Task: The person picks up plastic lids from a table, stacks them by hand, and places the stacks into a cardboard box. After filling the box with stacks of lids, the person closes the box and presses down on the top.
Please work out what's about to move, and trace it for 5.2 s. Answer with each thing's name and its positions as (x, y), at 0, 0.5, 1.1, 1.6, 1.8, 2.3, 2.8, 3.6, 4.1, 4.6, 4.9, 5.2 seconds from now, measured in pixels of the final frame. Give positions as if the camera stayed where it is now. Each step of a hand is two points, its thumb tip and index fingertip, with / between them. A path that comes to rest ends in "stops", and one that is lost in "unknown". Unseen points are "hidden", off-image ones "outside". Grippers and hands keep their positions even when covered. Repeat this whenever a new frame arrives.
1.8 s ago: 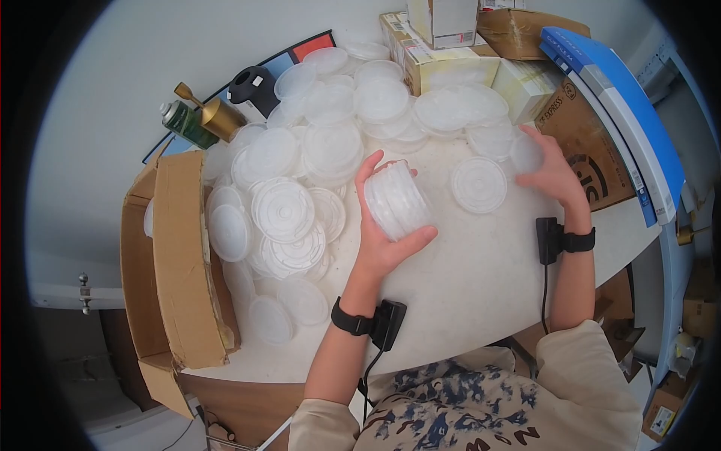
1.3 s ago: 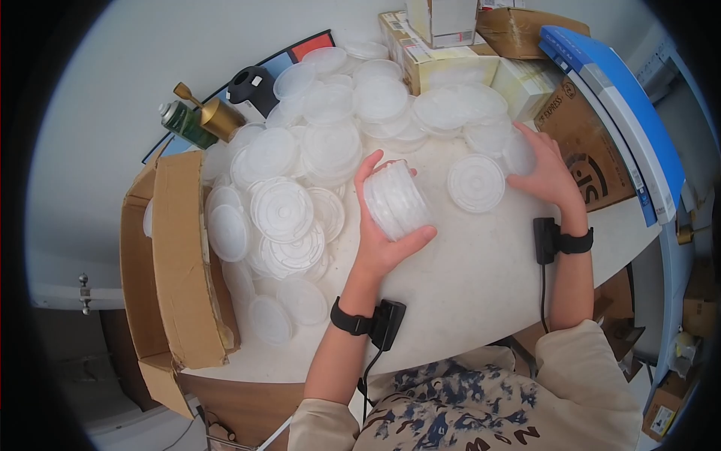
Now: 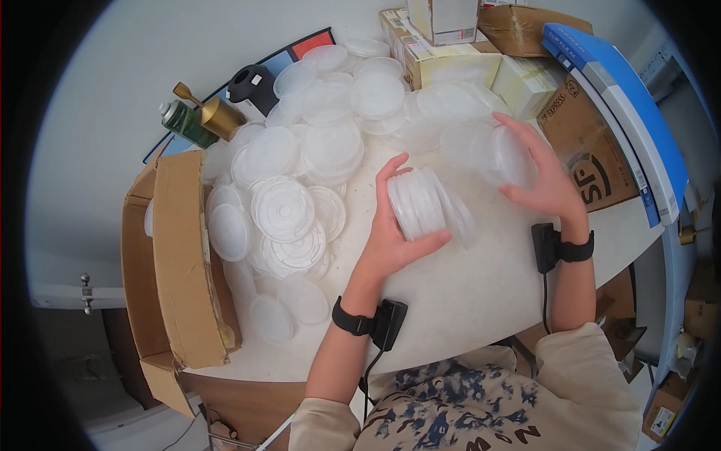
small bunch of translucent plastic lids: (510, 157) (510, 154) (534, 140) (504, 154) (507, 152) (476, 179) (467, 188) (452, 198) (455, 196) (452, 201) (455, 197) (458, 197)
round translucent plastic lid: (457, 214) (460, 217) (471, 200) stops
left hand: (447, 236)/(402, 156) (451, 240)/(408, 156) (456, 236)/(411, 159) (448, 219)/(396, 154) (448, 219)/(395, 153) (449, 234)/(398, 154) (443, 237)/(392, 153) (452, 246)/(398, 155) (453, 244)/(401, 156) (459, 244)/(406, 157) (455, 244)/(400, 154) (450, 244)/(395, 154)
right hand: (507, 186)/(498, 116) (505, 181)/(499, 118) (530, 168)/(516, 100) (500, 183)/(490, 125) (507, 174)/(488, 129) (477, 218)/(454, 141) (463, 227)/(445, 149) (451, 239)/(437, 157) (451, 236)/(439, 155) (447, 245)/(432, 160) (451, 244)/(437, 157) (460, 237)/(439, 154)

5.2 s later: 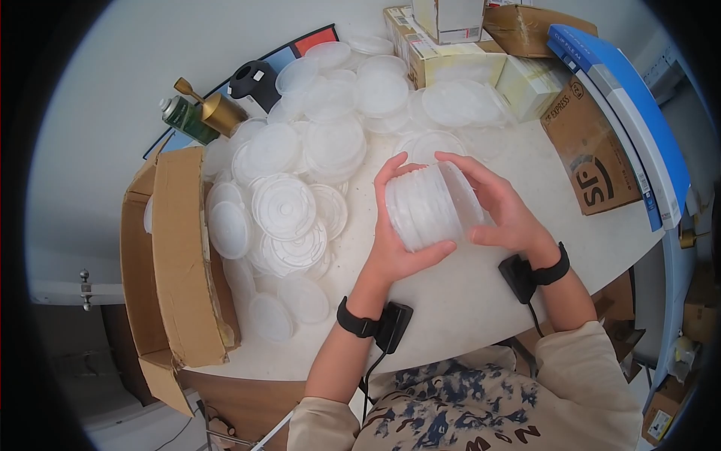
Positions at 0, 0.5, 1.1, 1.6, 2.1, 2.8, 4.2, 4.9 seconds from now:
stack of translucent plastic lids: (422, 206) (426, 205) (424, 207) (423, 208) (413, 203) (374, 188) (430, 192) (454, 198)
round translucent plastic lid: (476, 202) (476, 202) (476, 202) (476, 202) (476, 202) (468, 202) (495, 183) (476, 203)
left hand: (453, 245)/(399, 152) (452, 244)/(397, 152) (454, 243)/(400, 156) (455, 243)/(399, 155) (399, 223)/(392, 150) (330, 198)/(361, 159) (396, 195)/(415, 166) (442, 220)/(429, 161)
right hand: (463, 238)/(443, 153) (461, 238)/(443, 155) (458, 245)/(439, 160) (454, 243)/(437, 162) (453, 232)/(437, 159) (462, 226)/(454, 150) (493, 228)/(485, 137) (465, 239)/(456, 174)

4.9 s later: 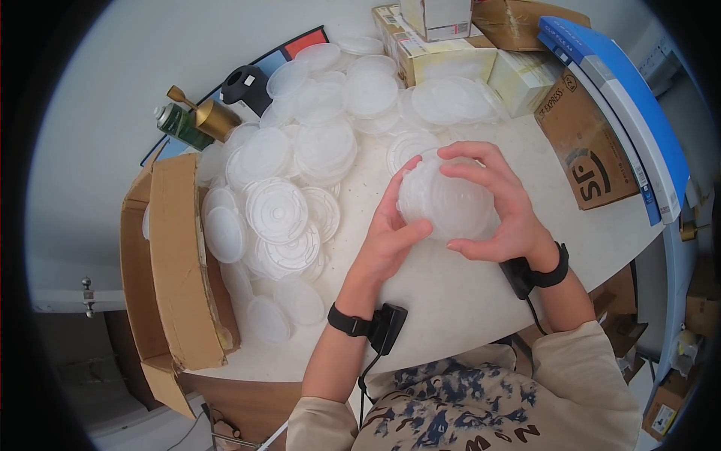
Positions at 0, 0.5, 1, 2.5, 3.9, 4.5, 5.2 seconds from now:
stack of translucent plastic lids: (443, 197) (444, 200) (444, 202) (443, 203) (369, 164) (378, 161) (387, 165)
few nested translucent plastic lids: (416, 149) (416, 149) (416, 149) (416, 149) (436, 179) (440, 183) (448, 178)
left hand: (431, 220)/(419, 160) (427, 216)/(419, 161) (417, 203)/(420, 160) (433, 231)/(418, 160) (340, 183)/(351, 156) (352, 181)/(365, 152) (356, 185)/(374, 156)
right hand: (456, 239)/(442, 173) (459, 243)/(440, 175) (458, 244)/(439, 178) (450, 243)/(431, 183) (449, 226)/(438, 158) (452, 222)/(441, 158) (450, 209)/(453, 144)

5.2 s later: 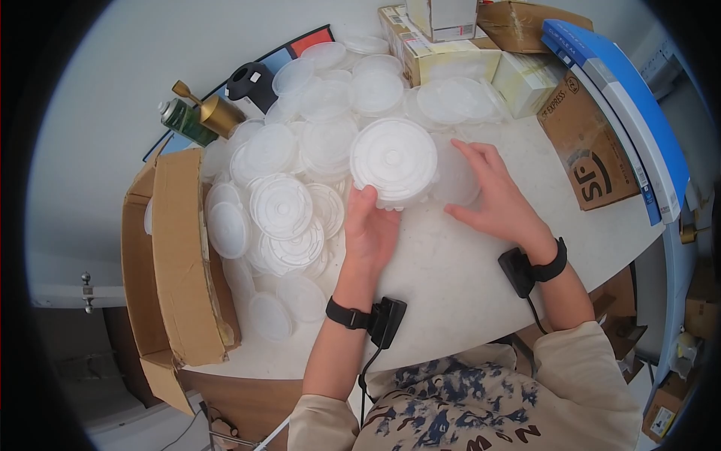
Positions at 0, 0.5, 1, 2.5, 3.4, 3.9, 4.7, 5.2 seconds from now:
stack of translucent plastic lids: (393, 162) (390, 171) (391, 169) (374, 158) stops
few nested translucent plastic lids: (453, 176) (449, 171) (460, 168) (450, 181) (450, 197) (452, 189) stops
left hand: (362, 181)/(380, 154) (350, 199)/(384, 155) (348, 194)/(384, 153) (345, 172)/(370, 150) unknown
right hand: (454, 207)/(458, 142) (452, 212)/(451, 137) (465, 204)/(459, 134) (463, 212)/(454, 151) (460, 227)/(440, 167) (459, 218)/(444, 163) (459, 222)/(447, 165) (459, 221)/(449, 159)

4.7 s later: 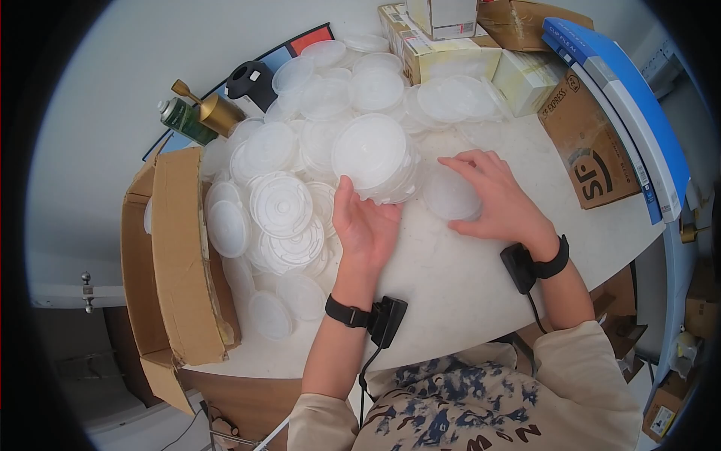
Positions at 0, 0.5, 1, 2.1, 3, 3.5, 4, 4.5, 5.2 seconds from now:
stack of translucent plastic lids: (373, 157) (372, 157) hidden (376, 157) (382, 166) (393, 174) (391, 169) (393, 165) (428, 172)
few nested translucent plastic lids: (452, 192) (453, 190) (454, 187) (466, 160) (472, 151) (471, 151) (473, 149) (482, 140) (481, 151)
right hand: (460, 220)/(447, 163) (459, 219)/(449, 157) (458, 217)/(451, 154) (457, 189)/(467, 129) (459, 178)/(474, 125) (457, 178)/(474, 126) (460, 175)/(475, 125) (471, 159)/(481, 120) (466, 185)/(480, 120)

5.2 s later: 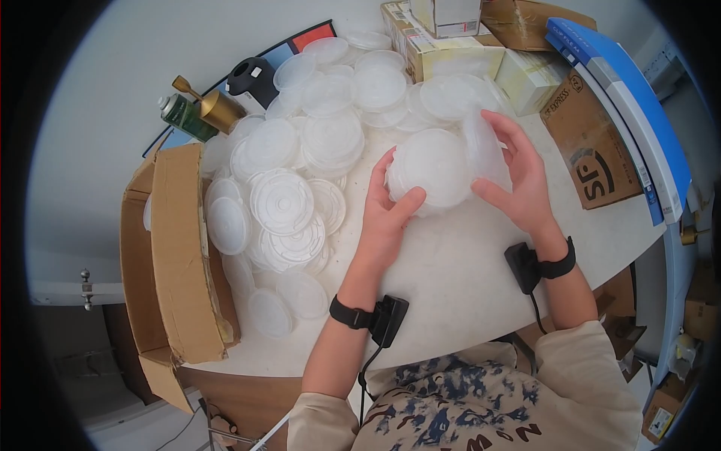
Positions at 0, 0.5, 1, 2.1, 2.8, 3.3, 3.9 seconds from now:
stack of translucent plastic lids: (430, 170) (441, 179) (438, 177) (441, 176) (442, 176) (383, 150) (398, 153)
few nested translucent plastic lids: (484, 150) (464, 174) (477, 160) (453, 176) (452, 176) hidden hidden
left hand: (421, 187)/(397, 151) (446, 207)/(410, 148) (429, 189)/(407, 149) (434, 194)/(410, 144) (443, 206)/(411, 142) (372, 173)/(355, 143) (388, 173)/(363, 141)
right hand: (469, 183)/(483, 118) (453, 219)/(460, 139) (465, 206)/(476, 130) (455, 208)/(447, 151) (455, 210)/(444, 148) (457, 191)/(450, 142) (454, 217)/(445, 157)

